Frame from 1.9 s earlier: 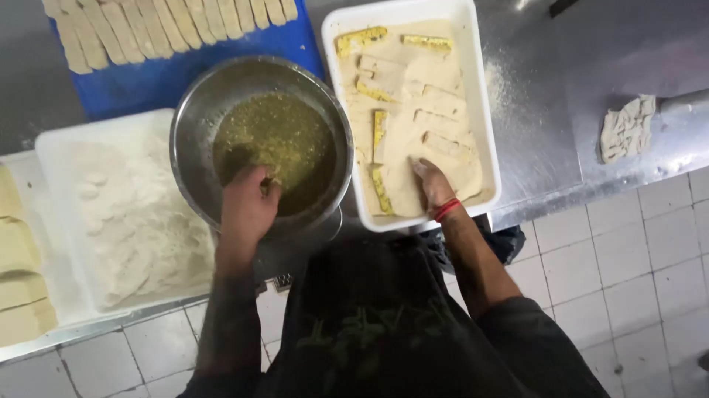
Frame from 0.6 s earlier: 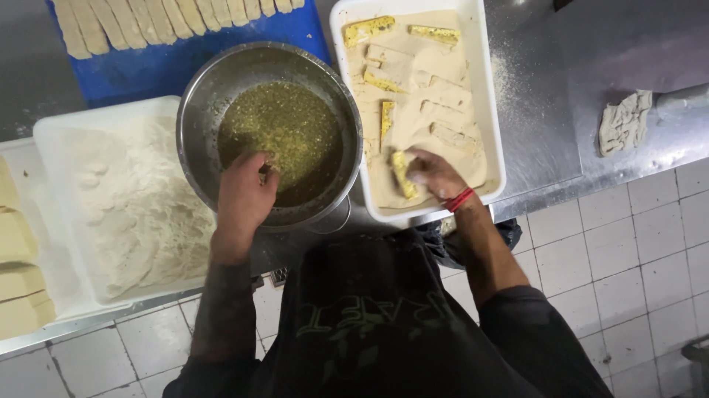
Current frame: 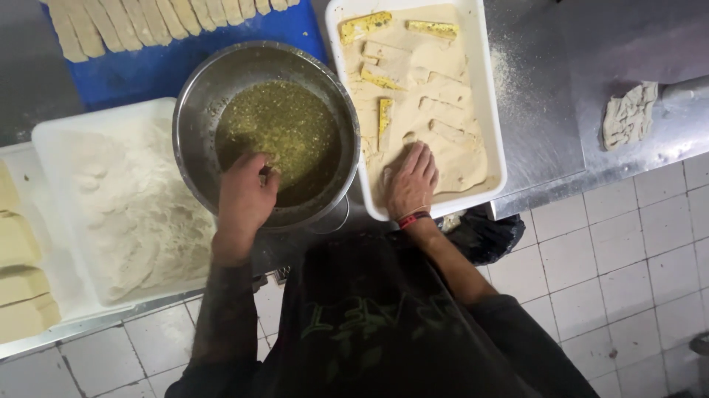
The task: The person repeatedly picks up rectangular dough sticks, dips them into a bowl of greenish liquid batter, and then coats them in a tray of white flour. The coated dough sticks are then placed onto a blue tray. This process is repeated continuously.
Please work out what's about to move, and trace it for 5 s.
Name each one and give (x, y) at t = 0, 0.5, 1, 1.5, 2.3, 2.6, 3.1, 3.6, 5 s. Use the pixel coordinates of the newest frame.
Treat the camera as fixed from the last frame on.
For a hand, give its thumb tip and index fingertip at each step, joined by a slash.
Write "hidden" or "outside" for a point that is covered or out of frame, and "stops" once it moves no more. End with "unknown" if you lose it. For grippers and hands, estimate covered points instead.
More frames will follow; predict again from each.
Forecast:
dough stick: (406, 160) (409, 149) (411, 148) (413, 147) (447, 151) hidden hidden hidden hidden
dough stick: (383, 123) (383, 123) (383, 123) (383, 123) (383, 123) (383, 123) (383, 123) (383, 123) (390, 109)
left hand: (276, 169)/(268, 167) (278, 161)/(272, 157) (278, 165)/(271, 158) (276, 163)/(267, 158) (265, 165)/(260, 159) (260, 165)/(254, 155) (263, 167)/(253, 167) (256, 168)/(251, 168) (253, 164)/(248, 161)
right hand: (387, 172)/(419, 144) (394, 163)/(408, 143) (390, 176)/(414, 142) (408, 169)/(415, 143) (391, 196)/(393, 193) (390, 160)/(387, 151) (390, 122)/(409, 102) (381, 100)/(381, 103) (395, 135)/(387, 95)

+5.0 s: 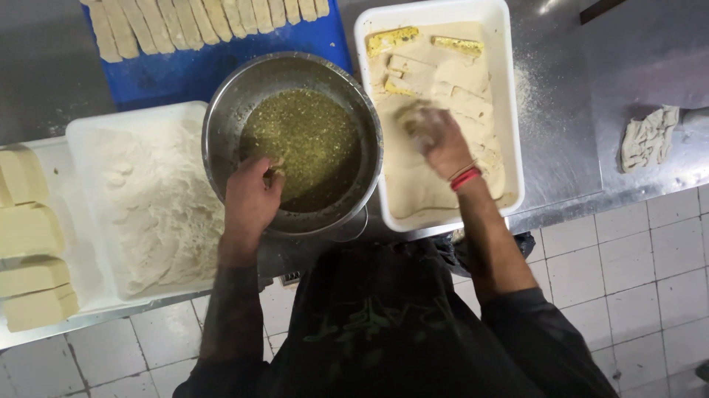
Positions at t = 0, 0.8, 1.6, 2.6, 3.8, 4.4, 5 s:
dough stick: (414, 122) (416, 136) (428, 150) (423, 148) (428, 149) (437, 163) (437, 163)
left hand: (278, 169)/(272, 165) (287, 168)/(281, 166) (287, 171)/(280, 164) (295, 165)/(289, 159) (301, 162)/(295, 154) (300, 164)/(295, 160) (293, 164)/(286, 162)
right hand: (417, 146)/(411, 107) (409, 149)/(412, 133) (413, 173)/(414, 170) (412, 193)/(402, 185) (415, 165)/(433, 142) (379, 169)/(382, 164) (406, 100)/(399, 80)

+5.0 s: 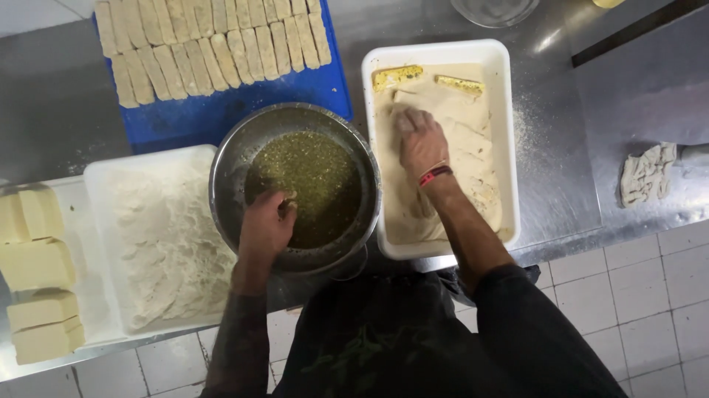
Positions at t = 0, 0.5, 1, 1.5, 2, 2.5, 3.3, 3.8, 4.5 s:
dough stick: (401, 134) (401, 139) (401, 149) (401, 149) (401, 148) (402, 162) stops
dough stick: (473, 133) (473, 133) (473, 133) (473, 133) (473, 133) (449, 115) (418, 113) (400, 126) (406, 131)
right hand: (404, 139)/(397, 120) (384, 168)/(379, 148) (386, 164)/(389, 143) (391, 171)/(391, 139) (394, 164)/(399, 150) (434, 122)/(440, 113) (399, 128)/(425, 116) (379, 140)/(395, 132) (391, 153)/(395, 133)

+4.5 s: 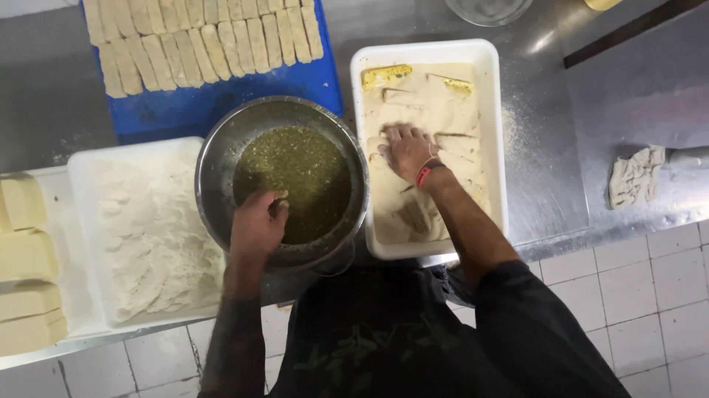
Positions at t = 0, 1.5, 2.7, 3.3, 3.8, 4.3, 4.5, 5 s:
dough stick: hidden hidden (435, 201) (430, 205) (425, 217) stops
left hand: (286, 203)/(279, 197) (307, 205)/(302, 194) (316, 203)/(310, 201) (319, 203)/(314, 201) (319, 205)/(314, 207) (313, 205)/(307, 201) stops
right hand: (382, 151)/(386, 131) (454, 212)/(459, 188) (450, 230)/(456, 238) (437, 192)/(450, 189) (431, 179)/(436, 178) (434, 199)/(442, 174) (438, 193)/(433, 187) (443, 203)/(436, 196)

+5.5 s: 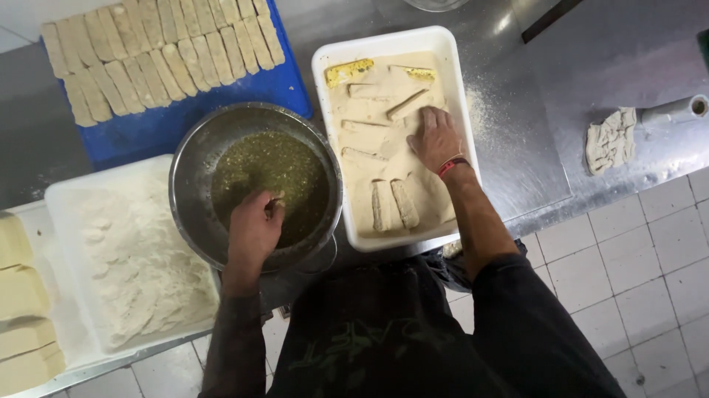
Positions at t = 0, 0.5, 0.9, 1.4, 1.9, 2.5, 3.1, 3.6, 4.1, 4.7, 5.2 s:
dough stick: (370, 92) (370, 92) (370, 92) (370, 92) (370, 92) (370, 92) (370, 92) (370, 92) (356, 101) (358, 116) (412, 130)
dough stick: (408, 105) (408, 105) (405, 110) (402, 127) (400, 126) (406, 133) (394, 141) hidden hidden hidden hidden
dough stick: (419, 135) (412, 139) (411, 154) stops
right hand: (409, 140)/(420, 111) (395, 143)/(413, 141) (411, 124)/(402, 91) (391, 130)/(396, 134) (399, 143)/(394, 119) (394, 156)/(398, 150) (386, 144)/(391, 144) (362, 120)/(363, 83) (359, 109)/(364, 100) (350, 124)/(364, 106) (411, 126)/(413, 125)

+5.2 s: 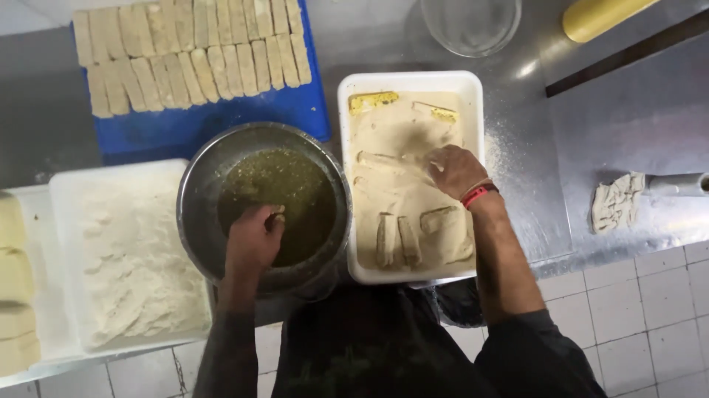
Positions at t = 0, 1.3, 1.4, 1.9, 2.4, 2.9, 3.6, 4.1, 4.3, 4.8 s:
dough stick: (435, 112) (425, 119) (424, 120) (416, 121) (403, 132) (424, 115) (435, 118) stops
left hand: (282, 216)/(276, 211) (282, 214)/(279, 207) (282, 215)/(278, 208) (285, 217)/(277, 216) (282, 221)/(276, 217) (277, 219)/(276, 213) (264, 216)/(263, 210) (261, 219)/(259, 213) stops
right hand: (427, 163)/(428, 162) (410, 117)/(408, 119) (432, 111)/(417, 119) (407, 137)/(421, 109) (398, 137)/(402, 133) (408, 116)/(401, 138) (406, 118)/(405, 122) (395, 105)/(404, 92) (388, 101)/(396, 93) (356, 113)/(367, 94)

